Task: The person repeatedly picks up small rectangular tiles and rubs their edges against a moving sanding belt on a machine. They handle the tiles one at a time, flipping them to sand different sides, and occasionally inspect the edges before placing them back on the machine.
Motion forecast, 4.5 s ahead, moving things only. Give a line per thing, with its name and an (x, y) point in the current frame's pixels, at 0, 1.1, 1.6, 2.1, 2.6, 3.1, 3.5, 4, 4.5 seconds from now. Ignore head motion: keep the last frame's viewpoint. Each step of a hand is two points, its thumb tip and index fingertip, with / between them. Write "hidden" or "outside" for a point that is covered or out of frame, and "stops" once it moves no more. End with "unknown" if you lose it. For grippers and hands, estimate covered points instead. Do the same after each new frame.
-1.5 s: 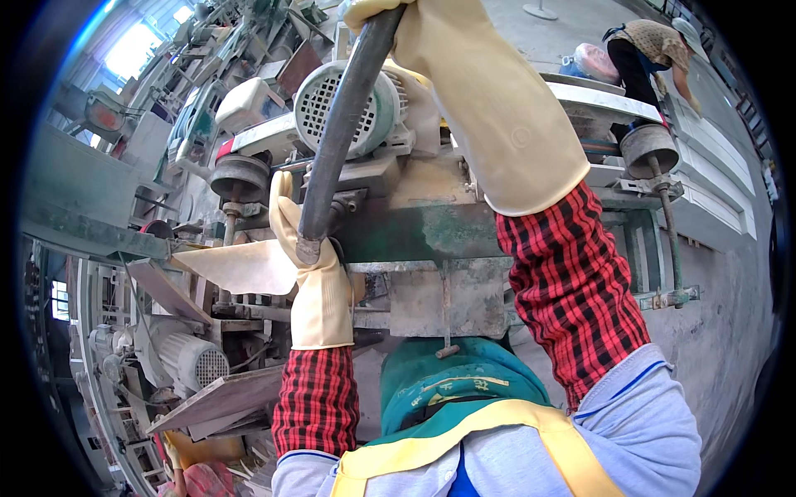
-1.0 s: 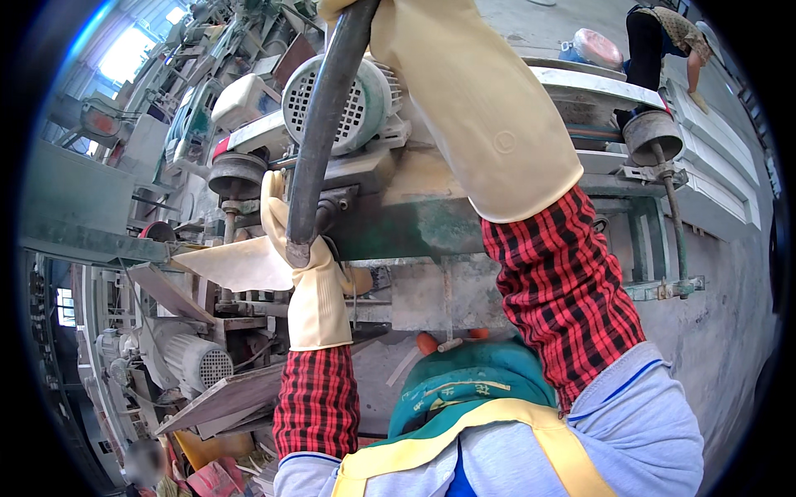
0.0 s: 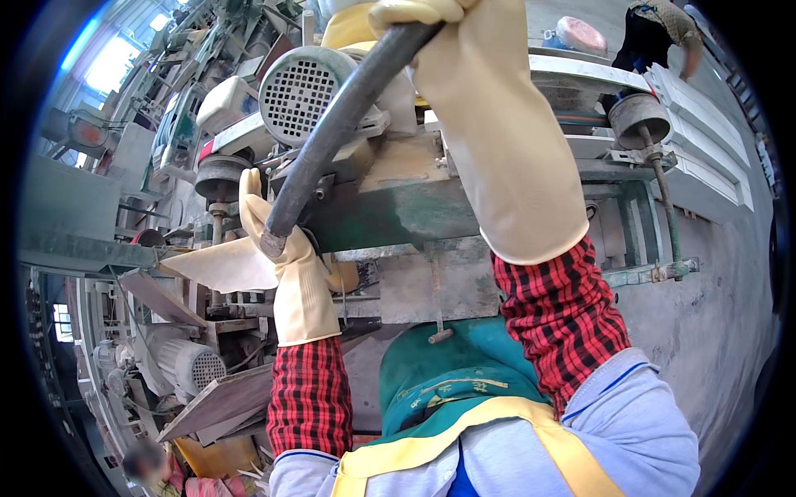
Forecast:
dark metal pipe: (330, 134) (341, 123) (578, 337) (631, 404) (684, 402) hidden hidden hidden hidden
left hand: (247, 199)/(250, 175) (319, 405)/(318, 393) (356, 345)/(352, 334) (568, 256)/(602, 249) (655, 309)/(653, 302) (717, 322)/(712, 320) (726, 306)/(722, 302) (743, 268)/(739, 264) (756, 243)/(753, 242)

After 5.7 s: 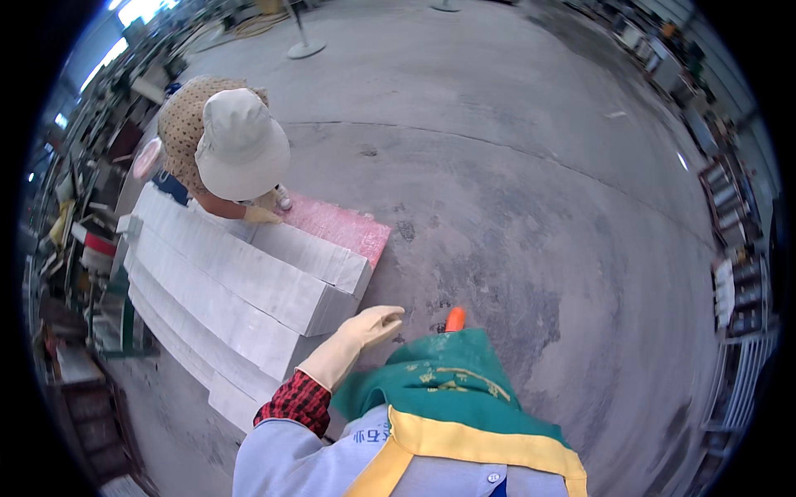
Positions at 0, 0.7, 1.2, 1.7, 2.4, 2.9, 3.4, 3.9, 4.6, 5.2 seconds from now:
dark metal pipe: hidden hidden hidden hidden hidden (152, 77) (130, 113) (109, 136) (83, 160) (69, 190)
left hand: (399, 326)/(401, 314) (410, 136)/(408, 132) (338, 80)/(335, 82) (287, 53)/(287, 57) (188, 73)/(186, 77) (155, 77)/(163, 74) (132, 103)/(131, 107) (108, 129)/(108, 132) (84, 153)/(82, 160) (66, 186)/(69, 193)
right hand: (502, 428)/(501, 426) (524, 198)/(521, 199) (459, 112)/(461, 114) (349, 47)/(350, 50) (244, 57)/(244, 59) (161, 69)/(156, 71) (139, 85)/(138, 86) (168, 89)/(166, 91) (119, 127)/(119, 128) (91, 157)/(91, 160)

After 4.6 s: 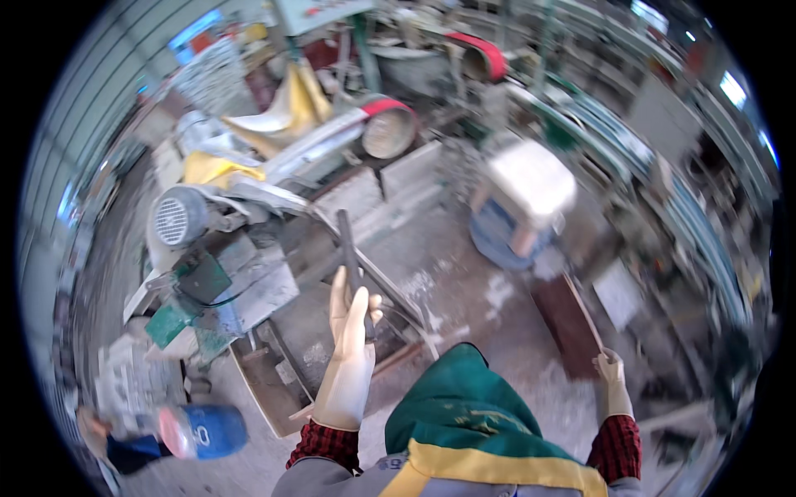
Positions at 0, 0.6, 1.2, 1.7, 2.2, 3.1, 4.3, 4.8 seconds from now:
dark metal pipe: (354, 273) (296, 185) (259, 136) (206, 203) (214, 191) (214, 191) (214, 191) hidden
white marble tile: hidden hidden hidden hidden hidden hidden (341, 130) (354, 98)
left hand: (363, 290)/(346, 268) (310, 167)/(291, 186) (274, 125)/(255, 136) (220, 187)/(203, 198) (212, 172)/(199, 184) (358, 81)/(354, 86) (340, 132)/(324, 147) (367, 108)/(346, 114)
right hand: (599, 357)/(601, 350) (556, 227)/(551, 222) (475, 130)/(469, 131) (462, 133)/(459, 134) (454, 120)/(453, 122) (446, 117)/(442, 121) (496, 95)/(494, 98) (430, 69)/(426, 73)

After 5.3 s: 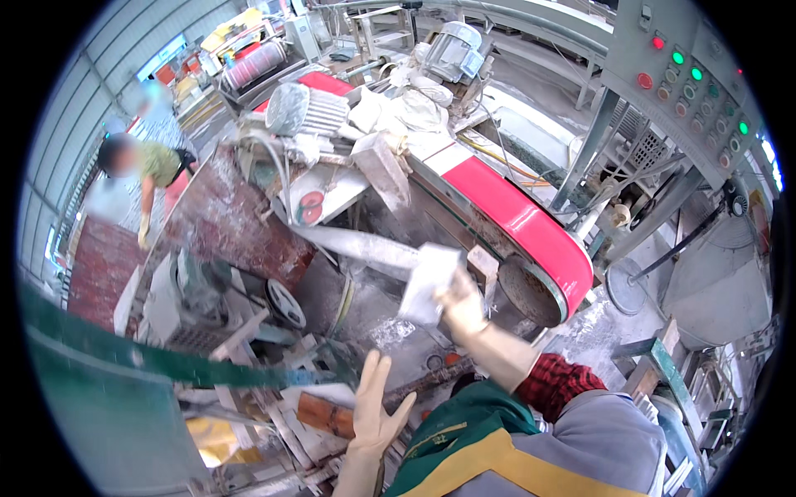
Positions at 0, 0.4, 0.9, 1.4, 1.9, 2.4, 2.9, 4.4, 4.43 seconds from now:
white marble tile: (430, 285) (469, 181) (456, 175) (448, 156) stops
stack of white marble tiles: (645, 410) (645, 410) (645, 410) (645, 410) (642, 423) (627, 420) (627, 409) (595, 372) (592, 365)
left hand: (407, 396)/(383, 361) (382, 383)/(366, 368) (412, 352)/(399, 338) (414, 347)/(409, 331) (524, 347)/(525, 341) (631, 415)/(622, 399) (637, 414)/(632, 404) (604, 343)/(610, 359) (602, 338)/(608, 353)
right hand: (432, 293)/(443, 264) (468, 184)/(484, 173) (456, 182)/(476, 178) (457, 201)/(461, 190) (619, 426)/(645, 432) (627, 430)/(645, 432) (621, 421)/(639, 421) (604, 386)/(616, 374) (600, 381)/(610, 371)

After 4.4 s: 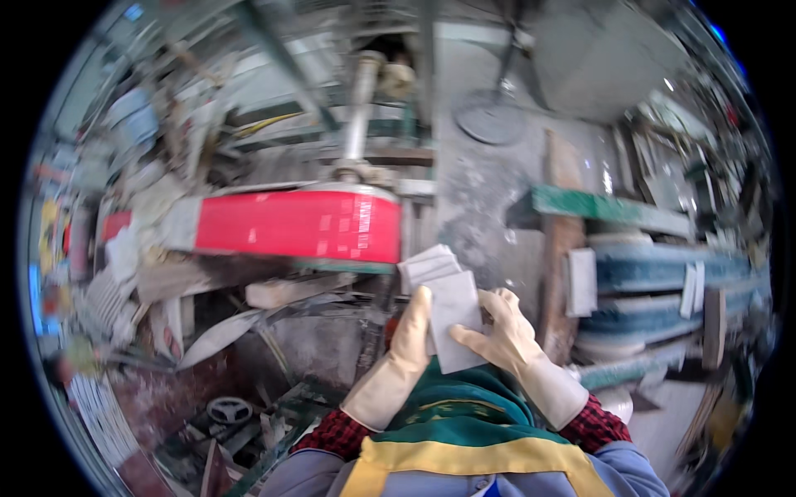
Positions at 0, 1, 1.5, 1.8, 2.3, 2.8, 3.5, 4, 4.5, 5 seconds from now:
stack of white marble tiles: (445, 306) (260, 358) (252, 338) (217, 311) (245, 353) (254, 346) (231, 331) (247, 343) (242, 307) (240, 310)
white marble tile: hidden (194, 225) (176, 244) (152, 260) (152, 260) (152, 260) (152, 260) (152, 260) hidden hidden
white marble tile: hidden hidden hidden (213, 310) (224, 218) (218, 221) (193, 238) stops
white marble tile: hidden hidden hidden hidden hidden hidden (219, 240) (225, 225) (188, 246) (188, 246)
left hand: (417, 288)/(454, 281) (244, 367)/(258, 345) (233, 341)/(247, 320) (206, 316)/(218, 301) (228, 370)/(243, 352) (238, 357)/(249, 336) (215, 334)/(222, 325) (227, 358)/(241, 334) (221, 323)/(238, 289) (221, 318)/(236, 304)
right hand: (456, 333)/(474, 297) (225, 213)/(226, 196) (208, 214)/(216, 206) (220, 296)/(227, 285) (230, 206)/(231, 196) (230, 212)/(236, 202) (234, 227)/(240, 217) (245, 213)/(256, 198) (238, 318)/(234, 282) (239, 275)/(249, 271)

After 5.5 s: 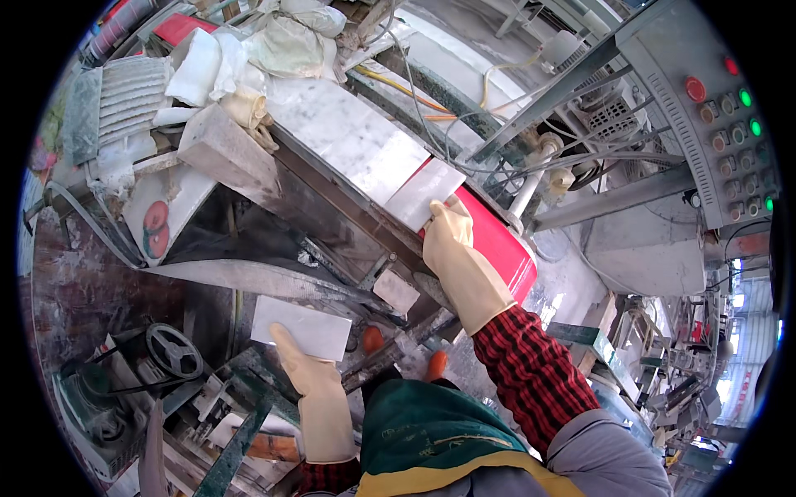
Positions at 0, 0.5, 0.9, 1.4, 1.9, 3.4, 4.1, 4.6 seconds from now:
stack of white marble tiles: (301, 328) (357, 300) (337, 291) (334, 316) (376, 311) (455, 224) hidden hidden
white marble tile: hidden hidden (459, 249) (450, 215) (444, 215) (432, 198) hidden hidden
small stack of white tiles: hidden hidden hidden (630, 428) (630, 428) (630, 428) (608, 390) (604, 384)
left hand: (273, 328)/(286, 312) (319, 304)/(347, 283) (319, 283)/(329, 267) (324, 318)/(319, 301) (368, 317)/(369, 305) (419, 327)/(417, 309) (565, 392)/(547, 380) (559, 387)/(551, 385)
right hand: (433, 203)/(434, 191) (433, 223)/(430, 208) (457, 258)/(453, 251) (449, 229)/(456, 209) (472, 227)/(463, 209) (511, 315)/(525, 285) (556, 399)/(582, 390) (553, 392)/(575, 385)

